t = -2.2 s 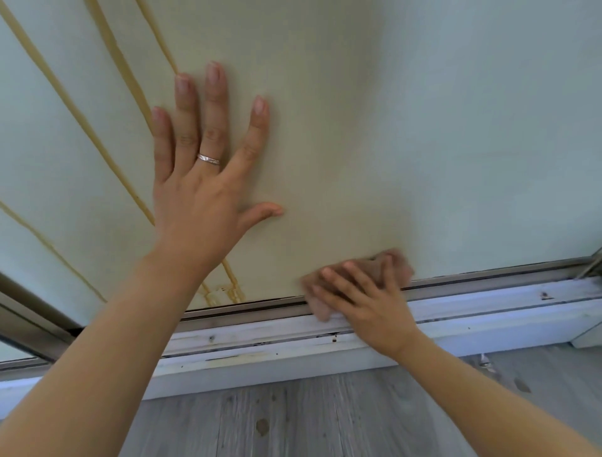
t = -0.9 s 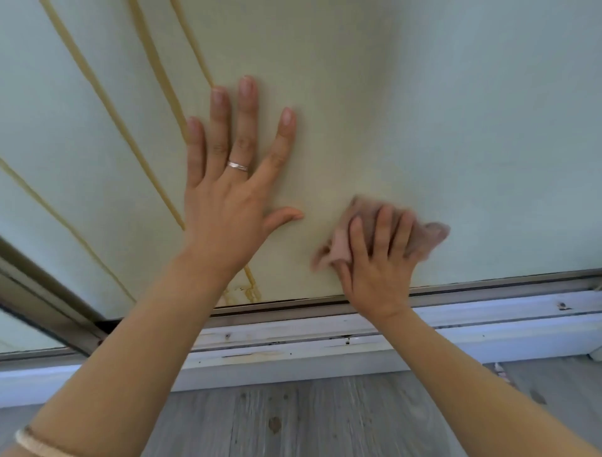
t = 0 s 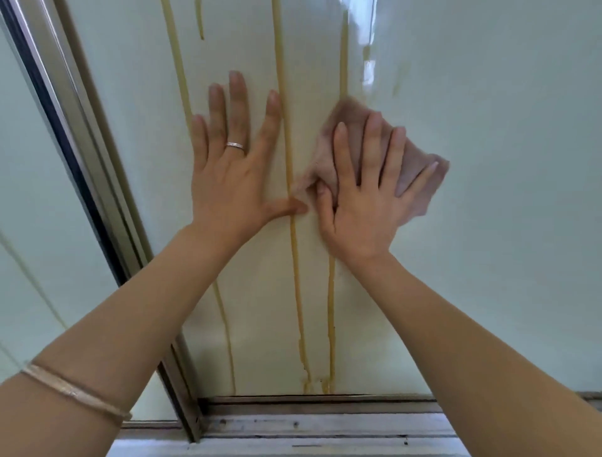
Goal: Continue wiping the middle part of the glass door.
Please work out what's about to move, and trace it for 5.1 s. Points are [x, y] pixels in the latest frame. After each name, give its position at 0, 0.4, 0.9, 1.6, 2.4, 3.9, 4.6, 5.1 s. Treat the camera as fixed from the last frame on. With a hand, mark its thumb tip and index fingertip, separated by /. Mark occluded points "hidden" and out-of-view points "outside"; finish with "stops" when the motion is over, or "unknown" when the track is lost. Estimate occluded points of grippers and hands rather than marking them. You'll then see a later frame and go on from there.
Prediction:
pink cleaning cloth: [374, 160] [377, 126] [372, 160] [317, 133] [318, 137] [322, 317] [320, 297] [317, 338]
left hand: [314, 200]/[265, 89] [308, 208]/[269, 92] [312, 202]/[267, 96] [255, 209]/[221, 76] [256, 208]/[221, 74] [267, 298]/[236, 210] [268, 295]/[236, 211] [269, 341]/[259, 271]
right hand: [325, 171]/[344, 124] [330, 138]/[357, 89] [324, 177]/[336, 126] [272, 151]/[284, 99] [275, 154]/[283, 102] [293, 331]/[294, 299] [290, 313]/[296, 278] [291, 351]/[296, 322]

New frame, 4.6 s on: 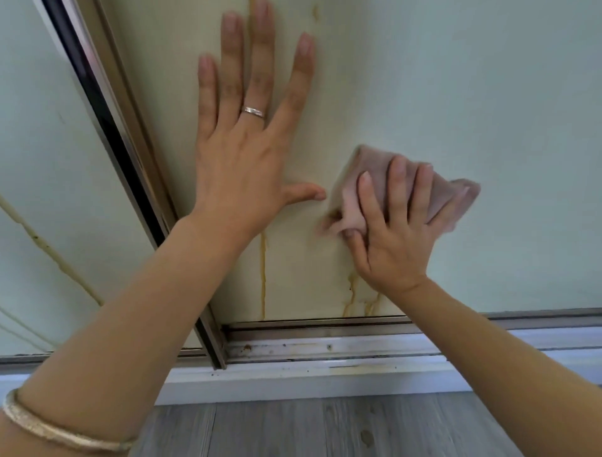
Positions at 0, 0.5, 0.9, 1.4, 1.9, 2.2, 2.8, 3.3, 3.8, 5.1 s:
pink cleaning cloth: [400, 191] [377, 250] [381, 267] [352, 302] [353, 307] [367, 279] [372, 235] [315, 114] [306, 170] [298, 180]
left hand: [325, 190]/[292, 35] [313, 257]/[310, 157] [311, 260]/[310, 157] [310, 259]/[310, 157] [315, 258]/[313, 156] [316, 257]/[313, 156] [298, 252]/[294, 151] [203, 197]/[28, 104] [201, 187]/[36, 108] [197, 185]/[28, 110]
right hand: [349, 217]/[369, 164] [338, 268]/[352, 231] [344, 282]/[354, 245] [339, 311]/[314, 293] [345, 319]/[318, 299] [335, 289]/[331, 261] [330, 256]/[340, 215] [257, 130]/[271, 66] [258, 196]/[249, 140] [251, 207]/[237, 155]

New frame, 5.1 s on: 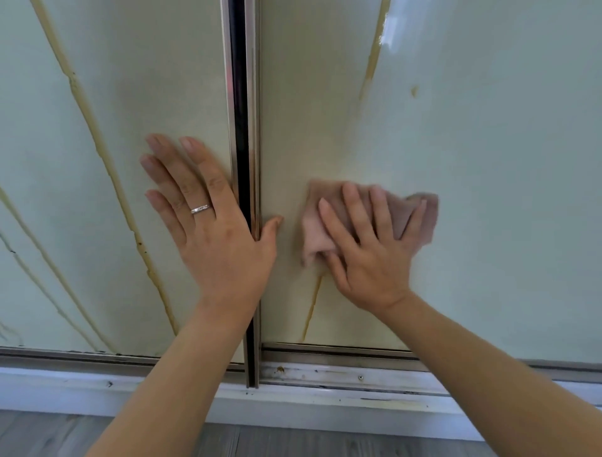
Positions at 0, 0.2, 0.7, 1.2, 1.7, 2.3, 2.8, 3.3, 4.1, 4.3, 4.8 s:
pink cleaning cloth: [369, 217] [372, 167] [357, 244] [347, 282] [344, 303] [323, 332] [340, 341] [348, 324] [348, 291] [379, 168] [368, 222]
left hand: [279, 213]/[177, 145] [281, 212]/[177, 144] [282, 214]/[177, 149] [283, 214]/[176, 145] [280, 251]/[187, 209] [282, 248]/[186, 208] [281, 250]/[186, 207] [280, 249]/[186, 208] [280, 251]/[187, 207] [280, 248]/[190, 203] [279, 248]/[195, 201]
right hand: [321, 236]/[320, 191] [323, 185]/[332, 135] [316, 263]/[316, 225] [311, 297]/[310, 266] [310, 314]/[310, 286] [310, 345]/[287, 320] [338, 352]/[305, 333] [333, 333]/[310, 309] [310, 304]/[310, 271] [325, 184]/[347, 135] [321, 240]/[332, 196]

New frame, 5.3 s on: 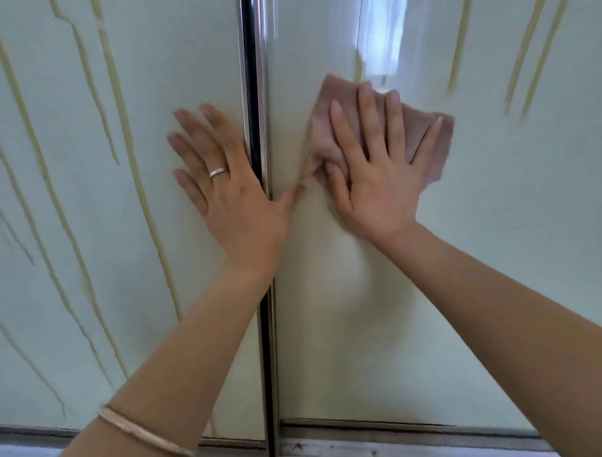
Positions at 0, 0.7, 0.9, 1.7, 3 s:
pink cleaning cloth: [379, 134] [375, 193] [405, 105] [465, 129] [387, 102]
left hand: [308, 181]/[205, 112] [300, 179]/[210, 107] [303, 180]/[213, 106] [303, 180]/[213, 105] [301, 190]/[215, 119]
right hand: [333, 153]/[341, 106] [331, 213]/[333, 168] [356, 115]/[376, 62] [417, 131]/[455, 82] [339, 126]/[354, 73]

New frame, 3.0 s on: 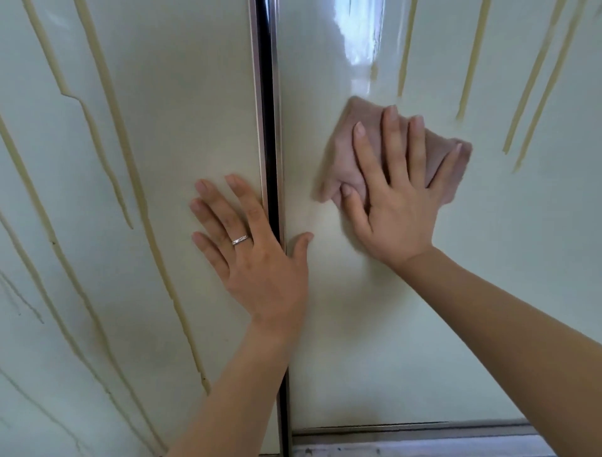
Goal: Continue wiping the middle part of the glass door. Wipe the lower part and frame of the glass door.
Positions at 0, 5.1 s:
left hand: [312, 233]/[229, 180] outside

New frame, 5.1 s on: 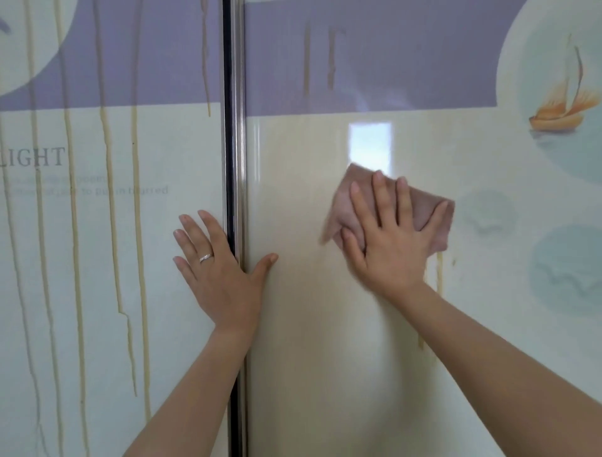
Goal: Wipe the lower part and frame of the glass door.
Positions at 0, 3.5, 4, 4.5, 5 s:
pink cleaning cloth: hidden hidden hidden [383, 99] [370, 56]
left hand: [274, 248]/[198, 210] [274, 247]/[196, 208] [274, 247]/[199, 208] [269, 120]/[192, 53] [267, 108]/[193, 51]

